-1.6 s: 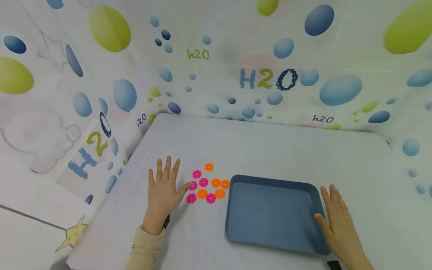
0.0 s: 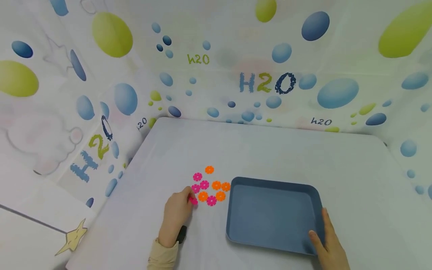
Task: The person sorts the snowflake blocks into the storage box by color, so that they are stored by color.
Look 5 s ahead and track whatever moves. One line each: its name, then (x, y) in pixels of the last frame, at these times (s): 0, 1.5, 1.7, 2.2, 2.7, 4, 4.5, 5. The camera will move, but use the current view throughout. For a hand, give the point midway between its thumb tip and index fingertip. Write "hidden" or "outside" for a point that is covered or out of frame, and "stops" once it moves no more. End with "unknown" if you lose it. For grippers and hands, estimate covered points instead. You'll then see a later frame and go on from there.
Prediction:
pink snowflake block: (194, 201) (309, 200) stops
pink snowflake block: (196, 188) (196, 188) (196, 188) (196, 188) (196, 188) (193, 187) (197, 177) (239, 172)
left hand: (186, 200) (302, 201) (302, 201) (299, 197) (237, 166) (191, 187) (193, 176) (232, 171)

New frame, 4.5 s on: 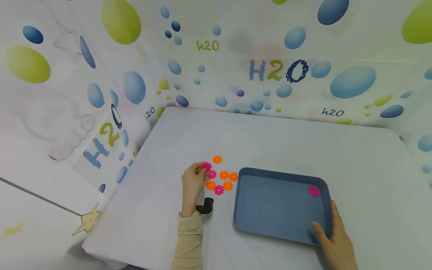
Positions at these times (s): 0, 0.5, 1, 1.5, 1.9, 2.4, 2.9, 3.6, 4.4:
pink snowflake block: (205, 167) (247, 162) (300, 180) (303, 189) stops
left hand: (201, 166) (241, 162) (291, 177) (295, 184) (296, 180) (268, 160) (201, 153) (198, 165) (200, 168)

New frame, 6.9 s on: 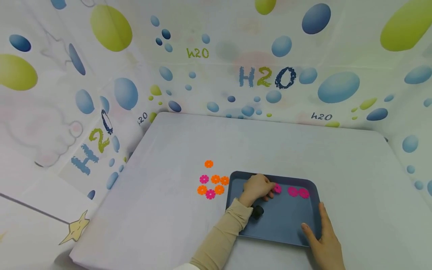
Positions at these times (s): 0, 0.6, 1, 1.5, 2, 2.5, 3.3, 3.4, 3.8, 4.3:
pink snowflake block: (204, 179) (204, 179) (204, 179) (204, 179) (204, 179) (204, 180) (205, 170) (208, 166) (245, 166) (268, 183)
left hand: (270, 188) (271, 186) (244, 162) (201, 167) (200, 176) (200, 178) (202, 169) (204, 165) (239, 166) (262, 185)

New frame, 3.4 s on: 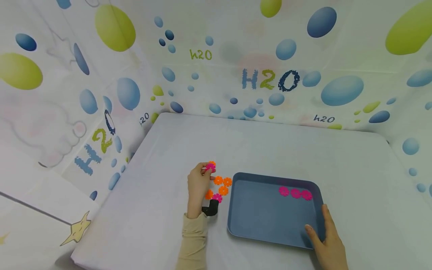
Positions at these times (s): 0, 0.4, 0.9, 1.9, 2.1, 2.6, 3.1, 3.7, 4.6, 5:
pink snowflake block: (211, 167) (248, 168) (271, 185) (270, 190) stops
pink snowflake block: (217, 198) (217, 198) (217, 198) (217, 198) (217, 198) (217, 198) (212, 196) (214, 198) (250, 181) (259, 186)
left hand: (207, 166) (242, 167) (265, 187) (257, 178) (243, 170) (216, 186) (213, 196) (212, 194) (244, 180) (253, 188)

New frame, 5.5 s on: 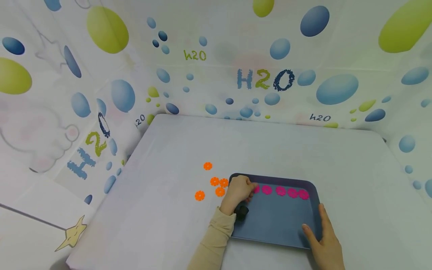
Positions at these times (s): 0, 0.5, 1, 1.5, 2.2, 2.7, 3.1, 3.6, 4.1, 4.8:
orange snowflake block: (208, 166) (208, 166) (208, 166) (209, 166) (225, 168) (249, 169) (293, 193) (307, 208) stops
left hand: (250, 188) (227, 159) (201, 162) (203, 165) (222, 167) (245, 167) (287, 192) (298, 210) (299, 211) (256, 177)

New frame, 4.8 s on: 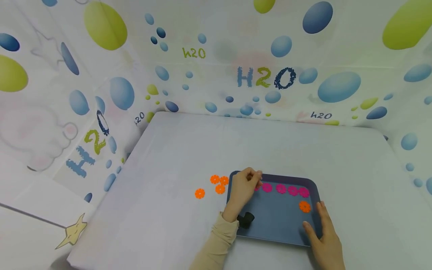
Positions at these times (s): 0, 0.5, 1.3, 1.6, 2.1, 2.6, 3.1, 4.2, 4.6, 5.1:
orange snowflake block: (215, 179) (215, 179) (215, 179) (215, 179) (214, 180) (213, 178) (228, 166) (291, 209) (290, 207) (292, 204)
left hand: (256, 175) (226, 168) (209, 174) (211, 179) (211, 180) (212, 180) (226, 167) (283, 213) (283, 211) (282, 201)

